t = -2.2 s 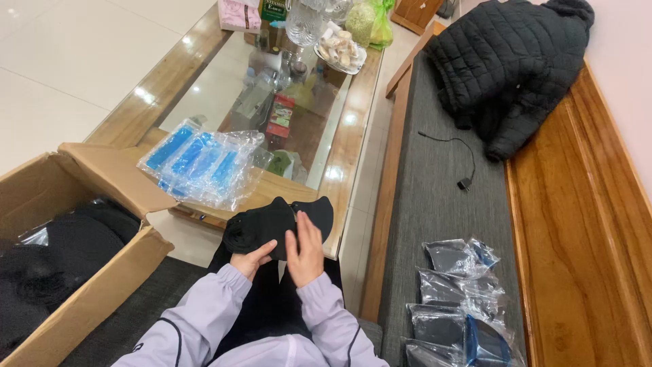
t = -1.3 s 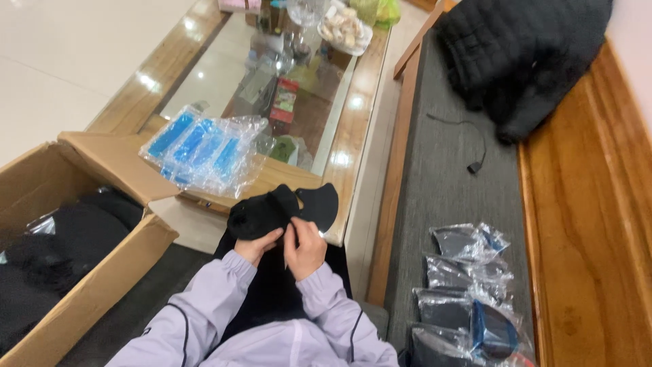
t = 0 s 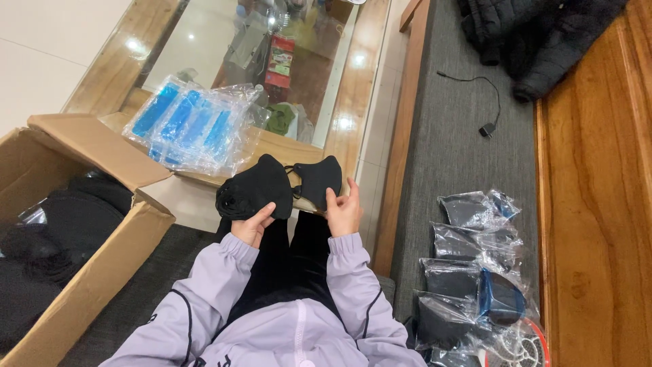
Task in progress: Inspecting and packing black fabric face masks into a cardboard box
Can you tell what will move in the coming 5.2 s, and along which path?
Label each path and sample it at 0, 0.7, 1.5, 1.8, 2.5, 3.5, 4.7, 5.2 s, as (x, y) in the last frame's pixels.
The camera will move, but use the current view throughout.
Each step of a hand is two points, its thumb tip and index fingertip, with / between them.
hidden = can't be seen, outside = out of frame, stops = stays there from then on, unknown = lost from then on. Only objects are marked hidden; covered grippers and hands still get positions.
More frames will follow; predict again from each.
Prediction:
stack of black fabric masks: (256, 191) (265, 183) (268, 187) (267, 187) (266, 192) (266, 188) (270, 189) (270, 193)
black fabric mask: (264, 188) (270, 183) (272, 189) (271, 188) (275, 193) (332, 177) stops
left hand: (274, 201)/(265, 190) (286, 196)/(271, 180) (285, 203)/(279, 187) (285, 204)/(279, 187) (287, 206)/(280, 191) (287, 202)/(278, 188) (284, 204)/(275, 186) (289, 210)/(282, 193)
right hand: (330, 190)/(350, 181) (319, 192)/(323, 173) (289, 202)/(304, 177) (291, 204)/(301, 180) (305, 201)/(306, 194) (325, 193)/(328, 178) (328, 192)/(331, 175) (295, 182)/(299, 161)

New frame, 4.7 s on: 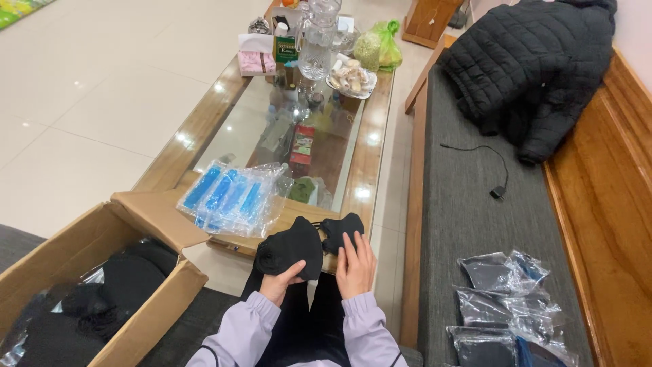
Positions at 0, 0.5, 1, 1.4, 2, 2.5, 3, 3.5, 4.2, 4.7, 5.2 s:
black fabric mask: (297, 247) (296, 251) (297, 244) (295, 245) (343, 234) (343, 233) (343, 233) (343, 233) (343, 233) (343, 233) hidden
black fabric mask: hidden hidden hidden hidden (292, 246) (294, 246) (294, 247) (296, 252) (296, 253) (300, 243) (334, 234)
left hand: (303, 264)/(295, 248) (307, 269)/(301, 254) (302, 265)/(297, 252) (308, 263)/(297, 254) (301, 261)/(294, 251) (303, 262)/(295, 250) (304, 262)/(295, 249) (309, 265)/(302, 258) (310, 266)/(302, 260) (306, 265)/(297, 253) (301, 262)/(294, 251)
right hand: (342, 251)/(345, 235) (312, 241)/(315, 222) (309, 255)/(310, 249) (317, 257)/(314, 251) (352, 250)/(353, 248) (343, 251)/(352, 235) (339, 254)/(341, 239) (318, 243)/(321, 224) (307, 249)/(309, 246) (309, 261)/(309, 257) (342, 250)/(344, 249)

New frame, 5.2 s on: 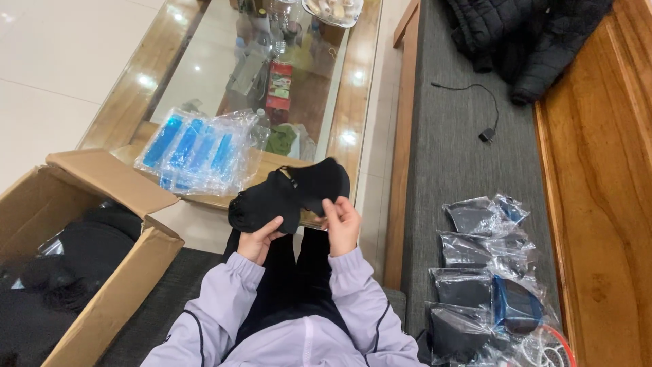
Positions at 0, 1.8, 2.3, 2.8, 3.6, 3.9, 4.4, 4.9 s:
black fabric mask: hidden (273, 199) (273, 200) (267, 203) (269, 202) (275, 194) (288, 197) (324, 186)

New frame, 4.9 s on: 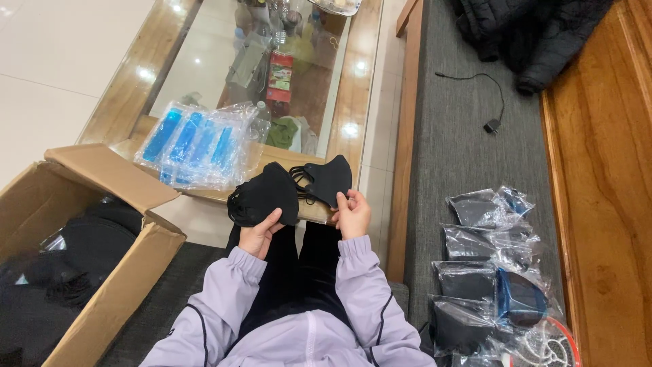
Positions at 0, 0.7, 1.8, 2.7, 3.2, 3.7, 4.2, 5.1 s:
stack of black fabric masks: (264, 197) (266, 200) (277, 204) (273, 203) (265, 202) (261, 199) (263, 197) (269, 200)
black fabric mask: (271, 194) (272, 197) (282, 203) (277, 202) (278, 192) (306, 182) (327, 181) (326, 181)
left hand: (280, 210)/(270, 197) (284, 211)/(274, 195) (295, 220)/(285, 204) (293, 218)/(283, 203) (288, 215)/(279, 202) (282, 213)/(273, 198) (276, 214)/(268, 199) (284, 213)/(273, 196)
right hand: (340, 194)/(343, 193) (307, 203)/(309, 181) (292, 203)/(306, 171) (287, 205)/(288, 200) (294, 209)/(290, 204) (323, 197)/(327, 195) (337, 194)/(349, 189) (319, 198)/(327, 178)

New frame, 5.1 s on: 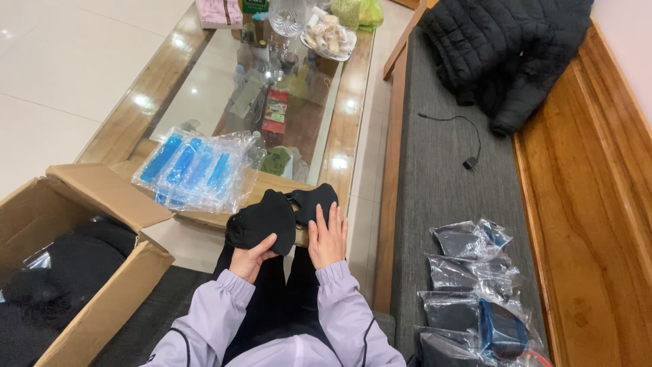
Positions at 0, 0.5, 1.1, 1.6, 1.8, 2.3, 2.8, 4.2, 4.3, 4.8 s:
stack of black fabric masks: (262, 223) (270, 229) (271, 236) (267, 227) (260, 225) (260, 223) (257, 222) (272, 225) (270, 226) (276, 244)
black fabric mask: (269, 220) (277, 226) (277, 235) (275, 225) (277, 216) (276, 226) (317, 207) (321, 202) stops
black fabric mask: hidden hidden hidden hidden hidden hidden (265, 219) (279, 221) (277, 221) (282, 242)
left hand: (276, 236)/(266, 220) (283, 242)/(272, 226) (291, 248)/(282, 241) (285, 239)/(276, 230) (279, 235)/(271, 224) (280, 239)/(268, 225) (272, 236)/(260, 220) (283, 241)/(275, 223) (283, 244)/(278, 227) (291, 260)/(287, 244)
right hand: (311, 222)/(319, 204) (292, 231)/(305, 203) (293, 223)/(292, 207) (290, 230)/(290, 226) (283, 238)/(282, 233) (304, 230)/(306, 224) (326, 222)/(329, 220) (291, 232)/(306, 206) (291, 233)/(305, 207) (296, 225)/(296, 206)

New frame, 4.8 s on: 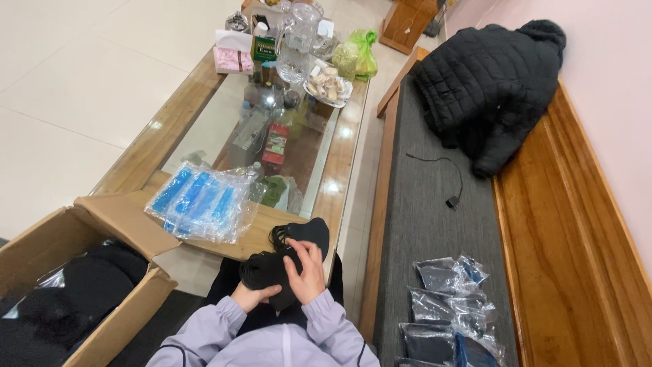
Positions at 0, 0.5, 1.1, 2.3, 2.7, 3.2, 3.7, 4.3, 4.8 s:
stack of black fabric masks: (267, 272) (262, 267) (255, 262) (232, 257) (244, 255) (254, 250) (264, 252) (269, 263) (258, 251)
black fabric mask: (273, 271) (273, 264) (271, 252) (311, 240) (311, 234) (314, 225) stops
black fabric mask: hidden hidden hidden (240, 255) (251, 253) (260, 249) (270, 250) (276, 262) (271, 246)
left hand: (280, 288)/(277, 272) (273, 283)/(269, 269) (269, 278)/(264, 264) (248, 268)/(232, 257) (254, 266)/(245, 253) (264, 262)/(254, 250) (273, 260)/(267, 247) (278, 276)/(274, 264) (268, 264)/(264, 253)
right hand: (287, 258)/(288, 241) (288, 261)/(289, 255) (286, 268)/(287, 268) (313, 262)/(314, 260) (315, 257)/(326, 254) (300, 257)/(305, 237) (296, 245)/(304, 225) (293, 245)/(295, 230) (283, 256)/(284, 251)

